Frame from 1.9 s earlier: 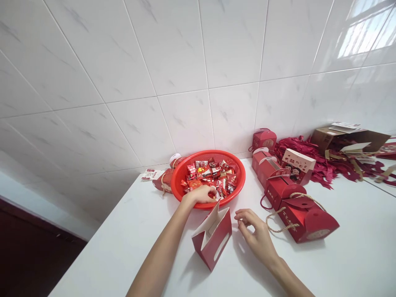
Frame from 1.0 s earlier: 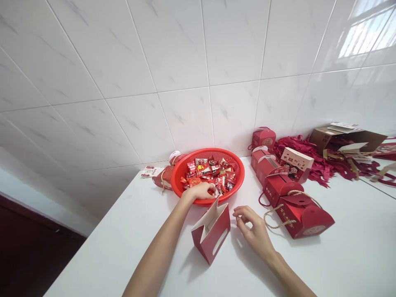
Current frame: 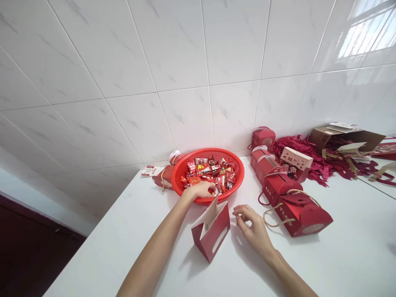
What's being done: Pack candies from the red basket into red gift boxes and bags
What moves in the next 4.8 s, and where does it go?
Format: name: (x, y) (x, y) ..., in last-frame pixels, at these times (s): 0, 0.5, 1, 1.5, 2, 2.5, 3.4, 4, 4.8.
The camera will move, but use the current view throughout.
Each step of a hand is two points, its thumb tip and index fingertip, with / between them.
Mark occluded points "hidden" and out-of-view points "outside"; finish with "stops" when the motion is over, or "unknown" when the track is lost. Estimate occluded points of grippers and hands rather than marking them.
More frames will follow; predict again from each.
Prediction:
left hand: (209, 197)/(216, 194) (211, 197)/(217, 193) (213, 195)/(218, 193) (213, 197)/(221, 185) unknown
right hand: (239, 215)/(233, 218) (238, 215)/(233, 218) (238, 215)/(234, 218) (239, 215)/(233, 217) (240, 216)/(233, 217) (239, 217)/(234, 218) (239, 219)/(233, 220) (238, 220)/(232, 221) (213, 164)/(211, 165)

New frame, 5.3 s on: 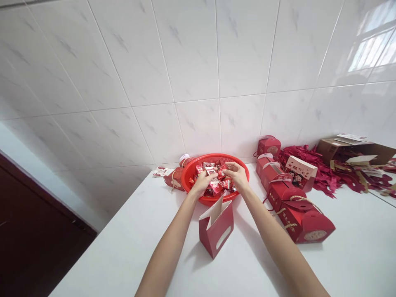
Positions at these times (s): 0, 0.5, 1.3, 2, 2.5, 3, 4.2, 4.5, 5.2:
left hand: (220, 172)/(218, 168) (220, 171)/(218, 168) (216, 176)/(211, 168) (208, 200)/(206, 193) (208, 199)/(211, 195) (211, 194)/(213, 190) (216, 199)/(214, 194) (221, 197)/(218, 192) (223, 179)/(216, 182)

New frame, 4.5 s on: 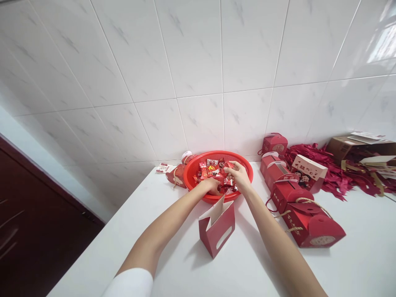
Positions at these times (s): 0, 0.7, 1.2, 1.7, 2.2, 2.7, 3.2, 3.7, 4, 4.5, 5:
left hand: (222, 196)/(220, 191) (225, 177)/(218, 180) (217, 166)/(217, 168) (215, 168)/(221, 166) (220, 167)/(222, 167) (218, 168)/(221, 166) (218, 166)/(221, 166) (222, 170)/(221, 160) (221, 170)/(219, 155) (204, 178)/(205, 178) (207, 192)/(208, 184)
right hand: (224, 168)/(228, 164) (226, 166)/(230, 166) (226, 165)/(228, 168) (224, 167)/(225, 168) (224, 166)/(224, 167) (226, 164)/(227, 165) (222, 174)/(215, 165) (222, 170)/(224, 159) (220, 170)/(223, 167) (222, 166)/(228, 169) (226, 167)/(230, 167)

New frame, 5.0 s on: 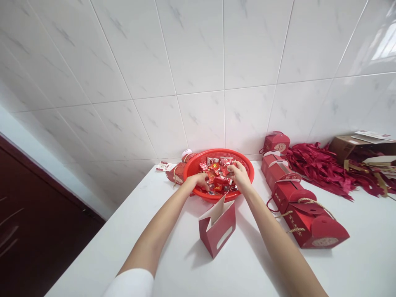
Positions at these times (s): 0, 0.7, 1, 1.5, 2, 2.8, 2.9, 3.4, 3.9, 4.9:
handful of red wrapped candies: (228, 169) (225, 169) (224, 169) (229, 168) (249, 163) (242, 183) (236, 187) (224, 199) (217, 200) hidden
small dark wrapped candy: hidden (209, 165) (204, 163) (204, 164) (219, 209) hidden hidden hidden hidden hidden
left hand: (207, 191)/(209, 183) (210, 170)/(211, 170) (206, 166)/(207, 165) (206, 164)/(208, 164) (212, 207)/(221, 203) (207, 213)/(212, 202) (211, 216)/(214, 199) (217, 222)/(215, 195) (217, 223)/(218, 198) (207, 215)/(207, 190)
right hand: (227, 166)/(231, 166) (225, 164)/(227, 163) (225, 164)/(228, 164) (229, 164)/(233, 164) (259, 163)/(261, 156) (239, 183)/(241, 176) (236, 186)/(236, 180) (224, 198)/(219, 192) (220, 201)/(216, 196) (225, 200)/(218, 186)

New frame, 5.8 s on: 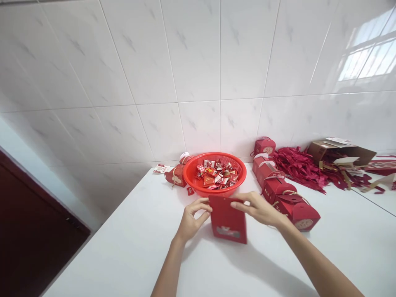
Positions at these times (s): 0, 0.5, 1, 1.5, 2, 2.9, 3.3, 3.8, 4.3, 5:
red paper gift bag with window: (228, 219) (272, 196) (300, 181) (323, 184) (323, 184) (323, 184) hidden hidden hidden hidden
red gift box with rope handle: (176, 176) (176, 176) (176, 176) (177, 176) (172, 177) (228, 204) (230, 214) (224, 216) (216, 219) (221, 219)
left hand: (210, 210)/(212, 211) (208, 212)/(213, 214) (208, 213)/(212, 214) (172, 171)/(170, 169) (161, 177)/(164, 175) (225, 230)/(234, 237) (229, 242)/(243, 244) (226, 235)/(238, 235) (209, 215)/(214, 207) (215, 215)/(226, 205)

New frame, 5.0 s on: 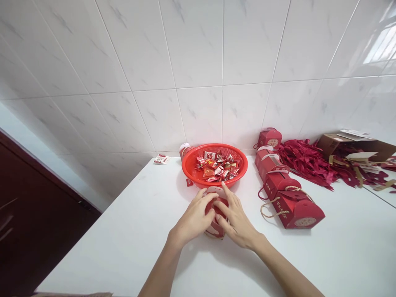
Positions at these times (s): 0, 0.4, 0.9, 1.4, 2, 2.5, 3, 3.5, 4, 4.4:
red gift box with rope handle: (216, 214) (223, 220) (232, 226) (221, 215) stops
left hand: (211, 209)/(222, 200) (203, 204)/(216, 195) (215, 213)/(219, 204) (210, 216)/(206, 195) (211, 177)/(213, 176) unknown
right hand: (217, 214)/(211, 205) (226, 205)/(231, 211) (238, 216)/(228, 202) (237, 225)/(229, 200) (240, 219)/(233, 192) (243, 197)/(238, 187) stops

